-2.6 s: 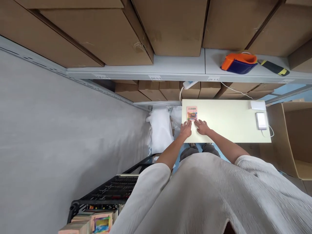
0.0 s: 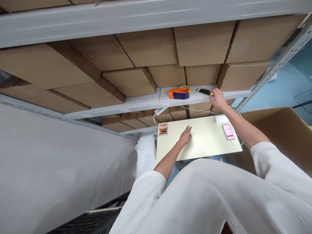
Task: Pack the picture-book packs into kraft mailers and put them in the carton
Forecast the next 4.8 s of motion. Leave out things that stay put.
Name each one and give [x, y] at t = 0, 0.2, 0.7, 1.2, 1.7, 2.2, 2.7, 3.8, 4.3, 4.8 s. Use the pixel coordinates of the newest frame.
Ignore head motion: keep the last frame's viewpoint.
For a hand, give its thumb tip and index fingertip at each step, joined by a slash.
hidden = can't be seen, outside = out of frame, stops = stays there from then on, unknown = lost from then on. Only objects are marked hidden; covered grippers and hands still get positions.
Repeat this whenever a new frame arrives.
black and yellow utility knife: [205, 92] [204, 91] [212, 99] [220, 131] [219, 132] [221, 134] stops
orange and blue tape dispenser: [179, 94] [179, 94] [179, 94] [179, 94] [179, 94] [179, 94] [179, 94] [210, 133] [211, 133] [213, 132]
left hand: [190, 135]/[191, 127] [194, 136]/[195, 129] [197, 137]/[198, 132] [199, 142]/[200, 137] [195, 143]/[196, 139] [186, 141]/[188, 137] [181, 143]/[183, 139] [190, 148]/[192, 144] [190, 148]/[192, 145] [188, 147]/[188, 142]
right hand: [210, 96]/[209, 92] [206, 94]/[206, 91] [214, 104]/[215, 100] [220, 134]/[221, 132] [219, 134]/[219, 133] [191, 103]/[189, 97] [182, 96]/[183, 92] [210, 138]/[211, 137] [209, 138]/[211, 137] [201, 132]/[201, 132]

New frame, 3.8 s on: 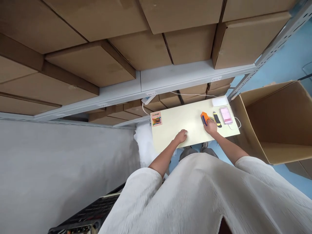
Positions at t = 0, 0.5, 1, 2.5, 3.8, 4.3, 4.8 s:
thin white foam wrapping sheet: hidden hidden hidden hidden [147, 144] [144, 146] [133, 149]
left hand: [185, 136]/[188, 132] [186, 136]/[188, 132] [183, 136]/[183, 131] [144, 157]/[143, 155] [150, 151]/[148, 150] unknown
right hand: [205, 124]/[207, 123] [205, 125]/[207, 123] [196, 120]/[196, 119] [140, 148]/[141, 147] [150, 151]/[149, 148] [147, 147]/[148, 147] [131, 145]/[131, 145]

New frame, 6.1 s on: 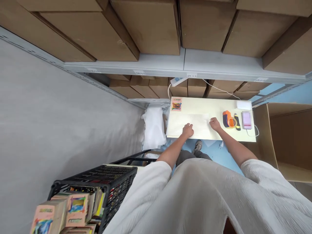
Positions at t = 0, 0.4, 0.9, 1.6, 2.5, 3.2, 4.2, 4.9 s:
pink picture-book pack: [176, 104] [176, 104] [176, 104] [175, 104] [180, 105] [196, 125] [195, 123] [194, 122]
left hand: [191, 130]/[193, 126] [190, 129]/[191, 125] [181, 130]/[179, 120] [181, 132]/[181, 121] [180, 132]/[181, 122] [180, 131]/[179, 121] [195, 133]/[201, 128] [196, 132]/[202, 126]
right hand: [210, 122]/[210, 121] [203, 126]/[200, 123] [201, 125]/[200, 122] [177, 109]/[183, 107] [185, 109]/[186, 108] [203, 130]/[203, 128] [207, 129]/[208, 128] [204, 128]/[204, 126]

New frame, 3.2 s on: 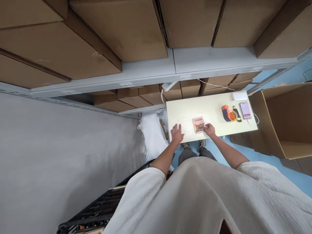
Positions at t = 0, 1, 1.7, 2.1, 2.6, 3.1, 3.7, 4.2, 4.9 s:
thin white foam wrapping sheet: [189, 128] [189, 127] [190, 126] [188, 126] [190, 125] [196, 124] [195, 121] stops
left hand: [183, 134]/[180, 125] [199, 133]/[203, 127] [199, 132]/[204, 125] [194, 131]/[196, 122] [193, 133]/[197, 126] [199, 128]/[202, 124] [196, 125]/[197, 124] [192, 127]/[192, 122] [193, 128]/[194, 123]
right hand: [205, 128]/[205, 126] [209, 127]/[210, 125] [206, 127]/[206, 124] [200, 129]/[199, 126] [201, 127]/[200, 125] [204, 125]/[206, 125] [202, 128]/[199, 126] [202, 130]/[200, 128] [207, 124]/[205, 122]

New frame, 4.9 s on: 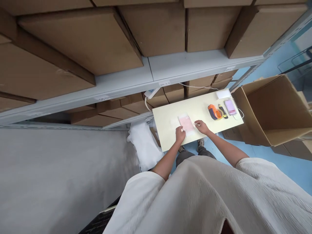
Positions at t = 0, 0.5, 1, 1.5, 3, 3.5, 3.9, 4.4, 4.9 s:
black and yellow utility knife: [223, 111] [223, 111] [222, 111] [224, 99] [176, 132] [181, 141] [184, 125] [209, 91] [211, 59]
left hand: [183, 132]/[184, 127] [192, 130]/[192, 125] [194, 133]/[193, 128] [189, 133]/[187, 128] [169, 143]/[170, 135] [168, 143]/[170, 135] [168, 143]/[169, 135] [178, 132]/[178, 126] [186, 131]/[186, 126]
right hand: [197, 125]/[195, 123] [225, 118]/[223, 116] [222, 117]/[222, 114] [222, 106]/[220, 103] [180, 132]/[181, 132] [184, 141]/[187, 142] [185, 126]/[188, 128] [214, 91]/[208, 91] [215, 62]/[214, 60]

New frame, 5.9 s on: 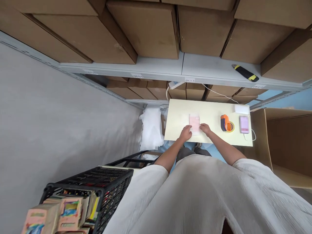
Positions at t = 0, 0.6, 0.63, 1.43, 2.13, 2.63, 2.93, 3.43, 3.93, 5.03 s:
pink picture-book pack: [195, 124] [187, 125] [187, 125] [184, 125] [175, 111] [174, 109] [174, 110] [176, 109] stops
thin white foam wrapping sheet: [194, 125] [187, 125] [187, 125] [185, 125] [176, 112] stops
left hand: [190, 132]/[192, 126] [181, 125]/[184, 124] [180, 125]/[183, 123] [179, 131]/[179, 126] [172, 122]/[174, 116] [173, 125]/[175, 118] [174, 124]/[175, 117] [174, 132]/[173, 124] [167, 166]/[162, 159] outside
right hand: [200, 127]/[200, 125] [191, 124]/[191, 126] [190, 125]/[191, 126] [188, 129]/[188, 128] [180, 115]/[180, 116] [180, 114]/[180, 112] [182, 115]/[182, 115] [183, 124]/[181, 124] [169, 153]/[167, 153] outside

